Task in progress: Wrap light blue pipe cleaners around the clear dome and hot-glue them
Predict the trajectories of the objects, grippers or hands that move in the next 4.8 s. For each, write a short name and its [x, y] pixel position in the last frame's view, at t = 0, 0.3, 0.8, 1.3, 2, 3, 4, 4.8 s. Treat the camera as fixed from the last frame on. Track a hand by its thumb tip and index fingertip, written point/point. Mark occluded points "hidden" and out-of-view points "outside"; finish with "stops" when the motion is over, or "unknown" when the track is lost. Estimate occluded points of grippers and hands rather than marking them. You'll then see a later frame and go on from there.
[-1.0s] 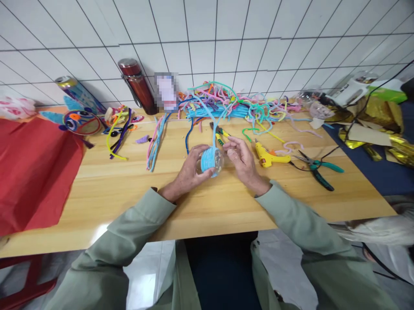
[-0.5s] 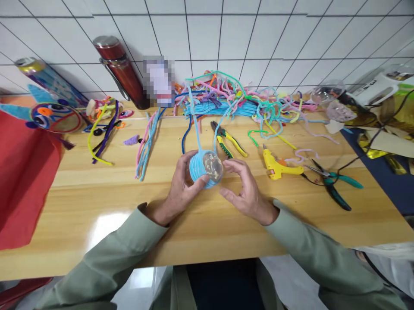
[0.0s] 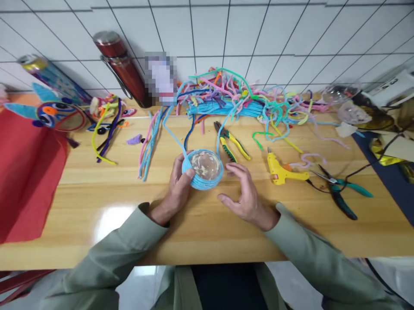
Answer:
clear dome wrapped in light blue pipe cleaners: [203, 169] [204, 165] [208, 171] [209, 175] [208, 173] stops
yellow hot glue gun: [281, 171] [281, 171] [281, 171] [281, 171] [281, 171] [281, 163] [243, 178] [245, 176]
left hand: [192, 166]/[192, 153] [192, 155]/[206, 154] [197, 158]/[210, 158] [202, 166]/[202, 156] [212, 176]/[202, 156] [212, 185]/[204, 161] [210, 182]/[199, 158] [210, 183]/[201, 158]
right hand: [217, 192]/[226, 164] [216, 194]/[229, 163] [215, 187]/[219, 167] [210, 195]/[210, 178] [214, 194]/[210, 187] [296, 170]/[288, 156] [239, 187]/[240, 185] [239, 185]/[237, 183]

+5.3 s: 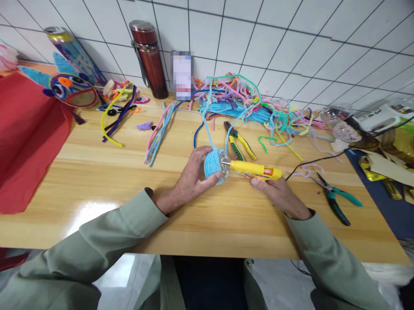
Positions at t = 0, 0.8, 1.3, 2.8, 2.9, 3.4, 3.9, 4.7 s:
right hand: [248, 178]/[240, 177] [250, 176]/[243, 177] [247, 177]/[246, 181] [253, 174]/[254, 182] [253, 174]/[254, 182] [253, 173]/[253, 182] [251, 175]/[250, 183] [254, 173]/[248, 178]

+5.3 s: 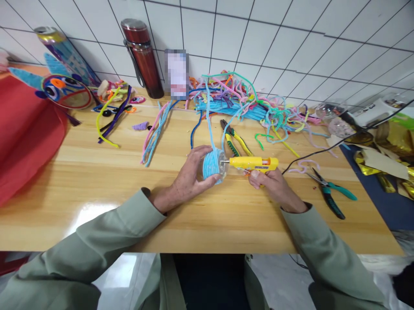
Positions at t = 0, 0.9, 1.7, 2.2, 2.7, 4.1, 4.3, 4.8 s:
right hand: [250, 171]/[247, 179] [249, 172]/[251, 183] [250, 171]/[254, 182] [248, 172]/[248, 180] [248, 171]/[247, 179] [249, 173]/[259, 184] stops

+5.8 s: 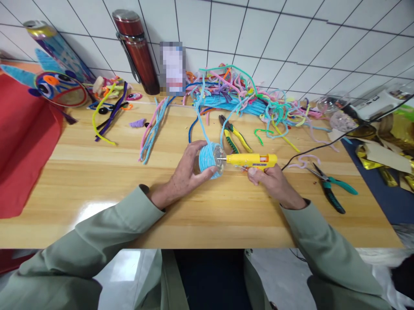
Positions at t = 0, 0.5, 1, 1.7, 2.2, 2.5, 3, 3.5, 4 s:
right hand: [245, 170]/[254, 181] [246, 169]/[247, 177] [245, 170]/[247, 178] [244, 170]/[247, 178] [246, 169]/[249, 177] [245, 170]/[252, 179] [245, 170]/[244, 177] stops

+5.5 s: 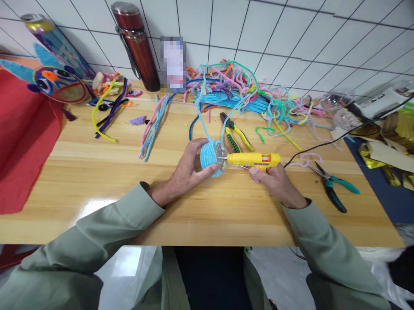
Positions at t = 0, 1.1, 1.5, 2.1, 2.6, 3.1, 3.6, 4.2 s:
right hand: [247, 168]/[249, 175] [247, 167]/[254, 176] [249, 167]/[258, 177] [247, 168]/[257, 178] [246, 163]/[253, 178] [250, 163]/[247, 172] [246, 164]/[254, 180] [248, 163]/[246, 171]

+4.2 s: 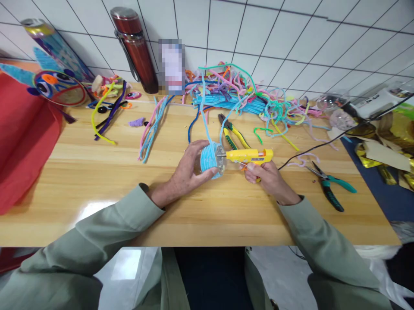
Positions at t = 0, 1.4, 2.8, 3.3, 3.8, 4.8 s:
right hand: [246, 164]/[244, 171] [246, 163]/[241, 171] [244, 165]/[242, 174] [243, 166]/[242, 176] [245, 167]/[250, 180] [245, 166]/[252, 179]

